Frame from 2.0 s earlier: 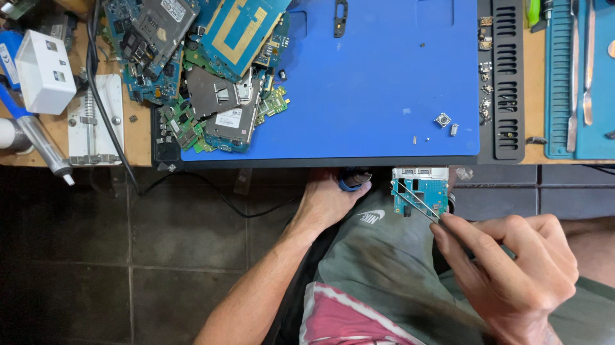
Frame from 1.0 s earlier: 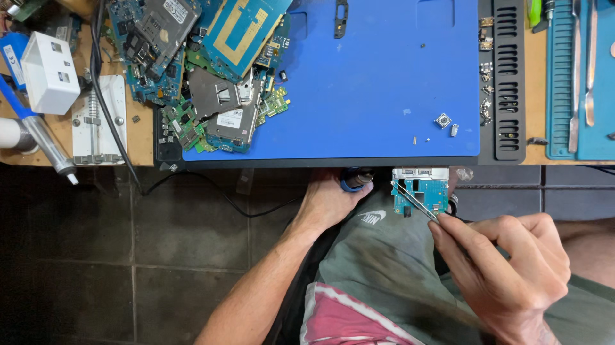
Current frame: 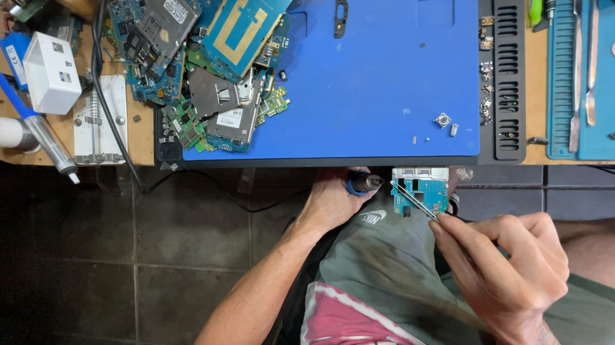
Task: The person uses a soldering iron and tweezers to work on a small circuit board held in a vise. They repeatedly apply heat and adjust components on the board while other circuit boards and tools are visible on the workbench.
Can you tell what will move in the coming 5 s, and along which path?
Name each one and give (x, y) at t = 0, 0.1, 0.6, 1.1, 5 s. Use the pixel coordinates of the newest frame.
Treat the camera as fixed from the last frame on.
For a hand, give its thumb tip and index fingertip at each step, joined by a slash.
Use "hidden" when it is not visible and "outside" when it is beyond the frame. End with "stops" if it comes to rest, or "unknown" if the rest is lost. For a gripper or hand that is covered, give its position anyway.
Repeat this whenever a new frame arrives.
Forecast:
blue-handled hot air soldering tool: (362, 182) (362, 182) (363, 183) (364, 184) (352, 193)
right hand: (440, 214)/(446, 226) (441, 213)/(447, 225) (441, 213)/(448, 225) (444, 212)/(449, 224) (567, 117)/(570, 117)

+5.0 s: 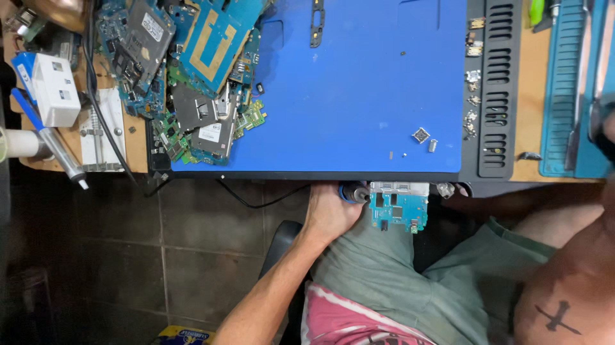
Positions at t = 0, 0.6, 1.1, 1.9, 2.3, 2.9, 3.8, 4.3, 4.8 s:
metal tweezers: hidden (614, 73) (580, 121) (489, 172) (493, 175) (493, 196) (487, 194) (473, 195) (476, 196)
left hand: (365, 189)/(363, 181) (381, 203)/(380, 200) (390, 162)/(406, 165) (379, 168)/(401, 178) (392, 192)/(394, 190) (380, 163)/(386, 171) (392, 201)/(409, 194) (410, 206)/(424, 193) (414, 201)/(430, 189)
right hand: (600, 111)/(603, 110) (603, 90)/(600, 69) (571, 127)/(559, 104) (505, 177)/(501, 158) (507, 177)/(503, 162) (512, 194)/(513, 189) (501, 209)/(504, 187) (479, 196)/(489, 192) (483, 201)/(495, 196)

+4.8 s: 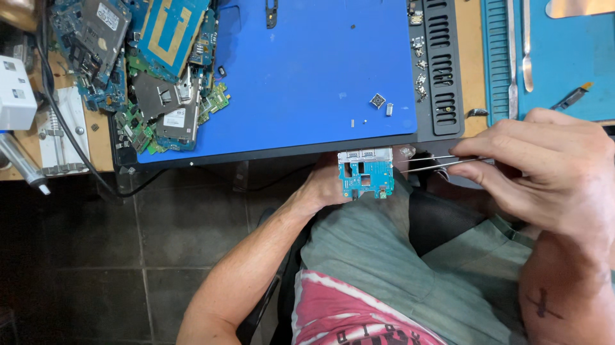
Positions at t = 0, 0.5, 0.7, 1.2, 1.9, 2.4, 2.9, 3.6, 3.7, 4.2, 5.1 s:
left hand: (390, 184)/(405, 172) (383, 187)/(389, 188) (385, 187)/(394, 180) (385, 190)/(394, 178) (390, 188)/(403, 171) (387, 190)/(398, 177) (388, 190)/(396, 179) (388, 188)/(401, 177) (387, 188)/(396, 185) (388, 187)/(399, 176) (387, 189)/(397, 177)
right hand: (448, 166)/(459, 160) (448, 161)/(463, 159) (449, 161)/(464, 161) (446, 163)/(463, 163) (440, 163)/(463, 167) (440, 162)/(462, 172) (442, 161)/(462, 172) (455, 172)/(461, 166) (471, 173)/(467, 162) (460, 170)/(471, 162) (458, 161)/(469, 168)

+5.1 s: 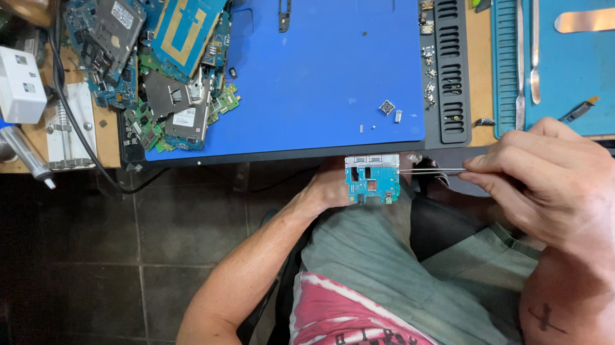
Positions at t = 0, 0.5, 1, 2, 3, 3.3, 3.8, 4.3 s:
left hand: (391, 193)/(401, 182) (392, 194)/(406, 179) (390, 192)/(400, 178) (391, 194)/(403, 181) (391, 194)/(403, 178) (395, 191)/(409, 172) (390, 193)/(400, 179) (393, 192)/(408, 174)

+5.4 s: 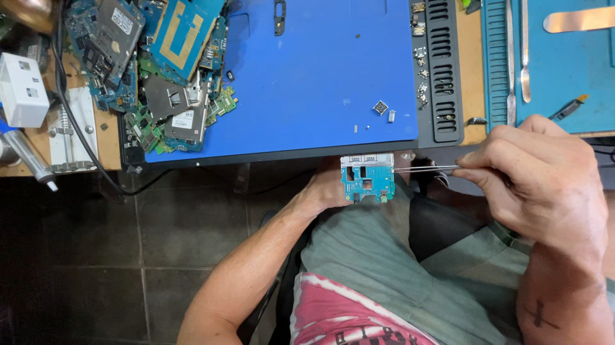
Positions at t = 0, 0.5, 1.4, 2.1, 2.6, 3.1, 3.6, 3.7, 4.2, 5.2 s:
metal tweezers: (444, 169) (443, 168) (444, 169) (444, 168) (445, 167) (449, 139) (461, 142) (471, 142) (451, 178) (440, 177)
left hand: (385, 195)/(395, 187) (387, 197)/(397, 185) (377, 192)/(387, 197) (386, 195)/(392, 194) (386, 196)/(392, 195) (367, 190)/(368, 199) (386, 192)/(389, 205) (369, 191)/(380, 202) (376, 189)/(376, 190) (368, 194)/(388, 205)
right hand: (460, 160)/(474, 177) (459, 160)/(474, 177) (460, 161)/(473, 178) (458, 160)/(473, 179) (458, 161)/(476, 178) (468, 140)/(477, 152) (472, 153)/(484, 146) (485, 157)/(495, 143) (465, 190)/(482, 186) (450, 180)/(472, 190)

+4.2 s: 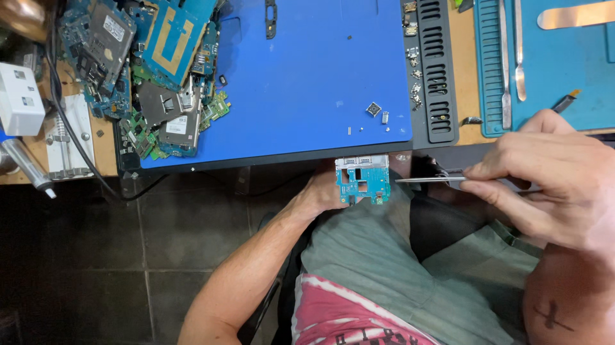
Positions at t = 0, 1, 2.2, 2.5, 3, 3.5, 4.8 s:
metal tweezers: (447, 179) (436, 178) (435, 171) (435, 180) (404, 222) (398, 209) (432, 199)
left hand: (374, 189)/(374, 190) (367, 194)/(387, 205) (381, 197)/(389, 195) (362, 190)/(383, 196) (378, 196)/(387, 188) (378, 170)/(398, 173) (375, 194)/(379, 189)
right hand: (461, 191)/(478, 187) (445, 181)/(468, 191) (447, 174)/(466, 185) (452, 193)/(469, 194) (414, 246)/(421, 241) (410, 229)/(406, 234) (441, 223)/(444, 226)

